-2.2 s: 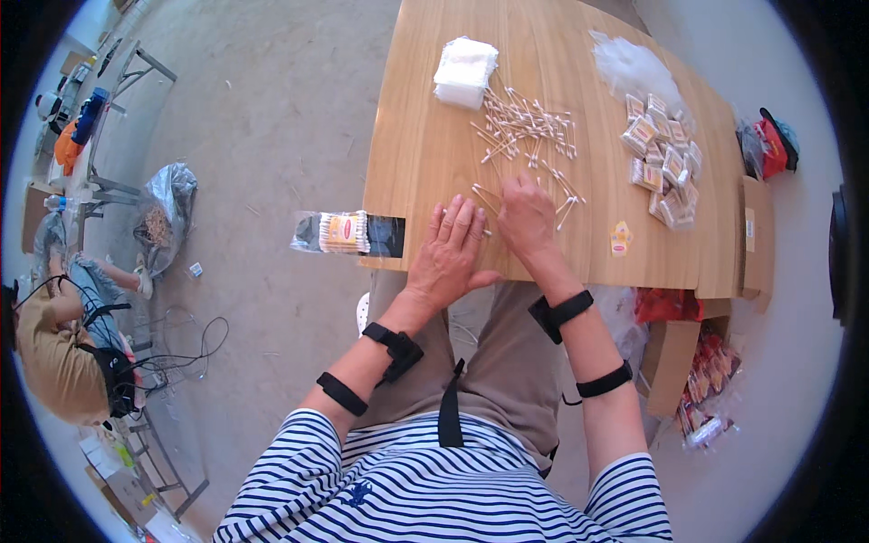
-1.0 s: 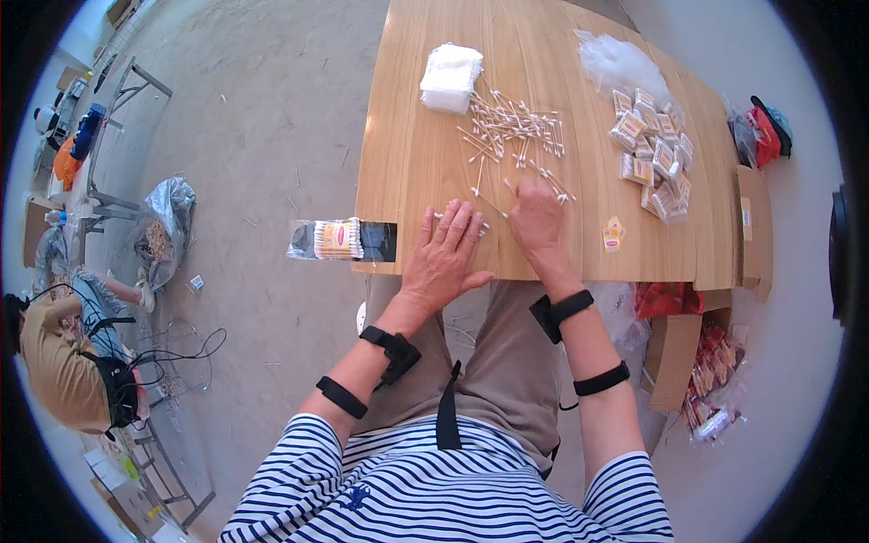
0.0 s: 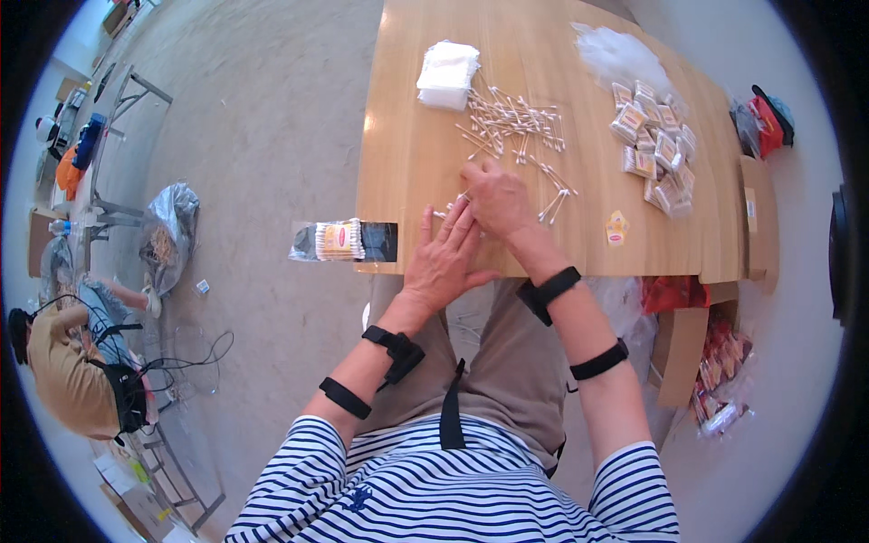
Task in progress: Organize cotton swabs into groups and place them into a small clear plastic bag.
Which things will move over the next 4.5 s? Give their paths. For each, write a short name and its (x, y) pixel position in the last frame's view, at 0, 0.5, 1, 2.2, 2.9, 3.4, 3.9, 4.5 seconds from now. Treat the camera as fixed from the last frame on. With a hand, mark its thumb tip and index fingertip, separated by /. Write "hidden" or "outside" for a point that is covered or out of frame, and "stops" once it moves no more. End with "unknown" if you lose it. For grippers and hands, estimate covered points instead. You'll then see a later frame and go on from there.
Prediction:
wooden cotton swab: (470, 182) (495, 203) (495, 203) (482, 208) hidden hidden hidden hidden
wooden cotton swab: (557, 208) (560, 208) (564, 209) (565, 208) (497, 199) hidden hidden hidden
wooden cotton swab: (561, 179) (561, 179) (561, 179) (561, 179) (561, 179) (562, 191) (471, 197) (477, 201)
right hand: (474, 190)/(476, 179) (542, 201)/(555, 205) (565, 206)/(568, 209) (488, 208)/(491, 208) (512, 209)/(510, 207) (568, 193)/(572, 193) (489, 201)/(489, 200) (537, 171)/(534, 161)

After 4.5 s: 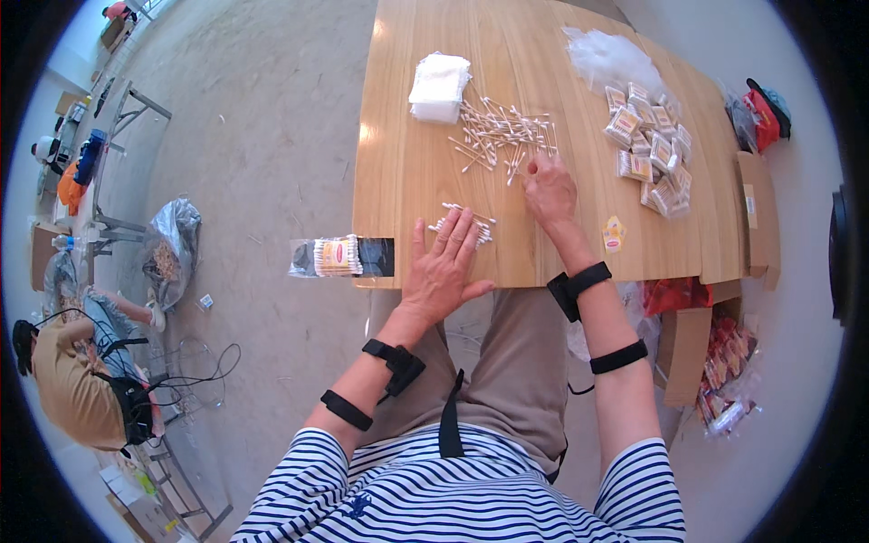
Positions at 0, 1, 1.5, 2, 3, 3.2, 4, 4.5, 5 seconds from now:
wooden cotton swab: (516, 170) (510, 180) (516, 172) (487, 197) (478, 200) (477, 204) hidden hidden hidden
right hand: (532, 180)/(529, 169) (521, 176)/(523, 175) (519, 177)/(519, 174) (498, 192)/(500, 189) (490, 201)/(490, 199) (491, 198)/(490, 196) (486, 208)/(484, 207) (492, 200)/(491, 199) (466, 171)/(471, 165)

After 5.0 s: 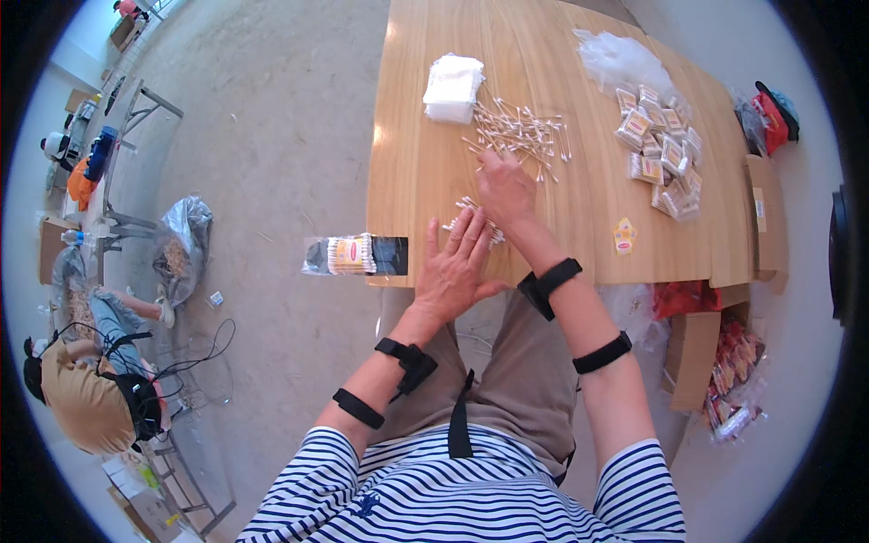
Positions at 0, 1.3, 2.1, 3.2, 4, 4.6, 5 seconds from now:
bunch of cotton swabs: (474, 224) (474, 224) (473, 224) (462, 240) (453, 250) stops
left hand: (503, 288)/(487, 224) (503, 284)/(487, 224) (497, 281)/(487, 222) (467, 293)/(467, 223) (453, 285)/(456, 229) (451, 274)/(453, 228) (452, 268)/(449, 223)
right hand: (480, 171)/(484, 166) (507, 208)/(502, 203) (491, 249)/(500, 213) (455, 281)/(481, 220) (460, 289)/(467, 224) (462, 272)/(463, 224) (452, 271)/(450, 222)

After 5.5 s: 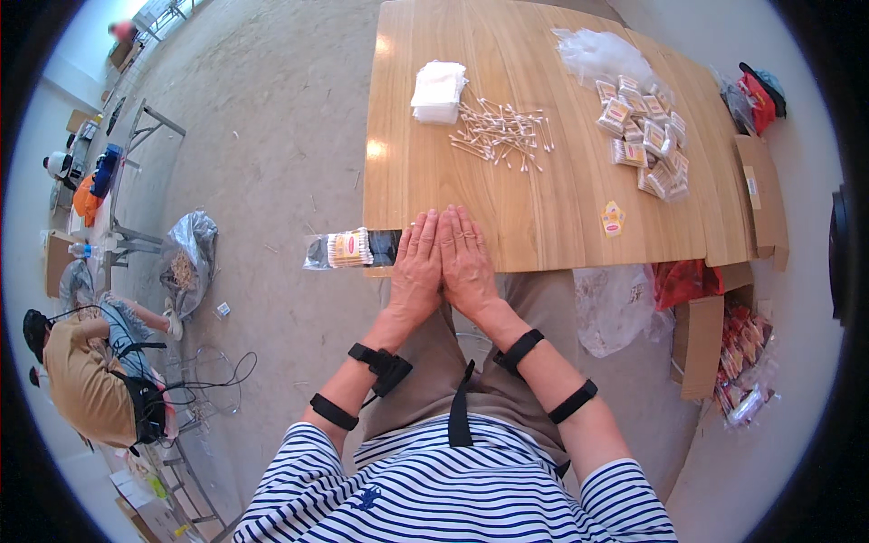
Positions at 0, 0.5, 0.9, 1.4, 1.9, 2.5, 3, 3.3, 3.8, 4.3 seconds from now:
left hand: (442, 266)/(441, 218) (430, 263)/(431, 216) (440, 262)/(433, 216) (442, 259)/(434, 217) (429, 252)/(416, 210) (412, 211)/(423, 191) (411, 208)/(425, 190) (419, 209)/(427, 191) (427, 267)/(426, 220) (437, 281)/(436, 220)

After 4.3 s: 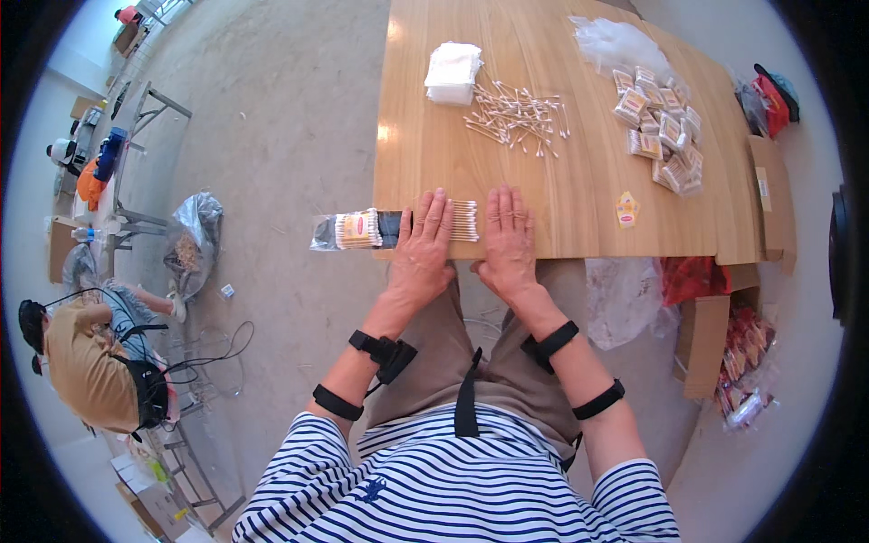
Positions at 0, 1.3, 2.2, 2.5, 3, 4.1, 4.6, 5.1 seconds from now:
left hand: (447, 265)/(448, 203) (445, 245)/(447, 201) (438, 249)/(442, 205) (426, 272)/(421, 233) (430, 273)/(427, 240) (436, 268)/(428, 228) stops
right hand: (478, 258)/(491, 194) (458, 235)/(457, 195) (454, 236)/(454, 195) stops

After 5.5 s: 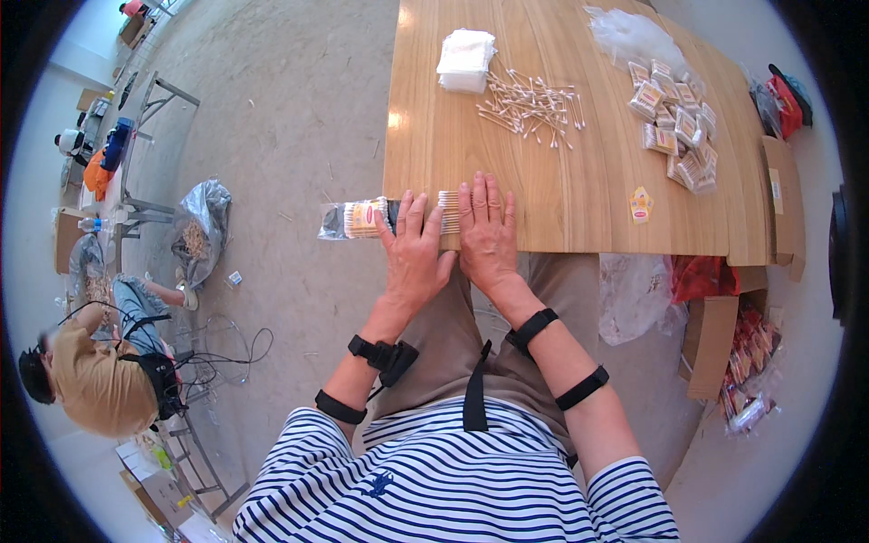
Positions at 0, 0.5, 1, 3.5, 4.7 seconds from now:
left hand: (449, 254)/(439, 208) (448, 256)/(439, 211) (449, 252)/(440, 202) (447, 252)/(439, 201) (436, 189)/(434, 187)

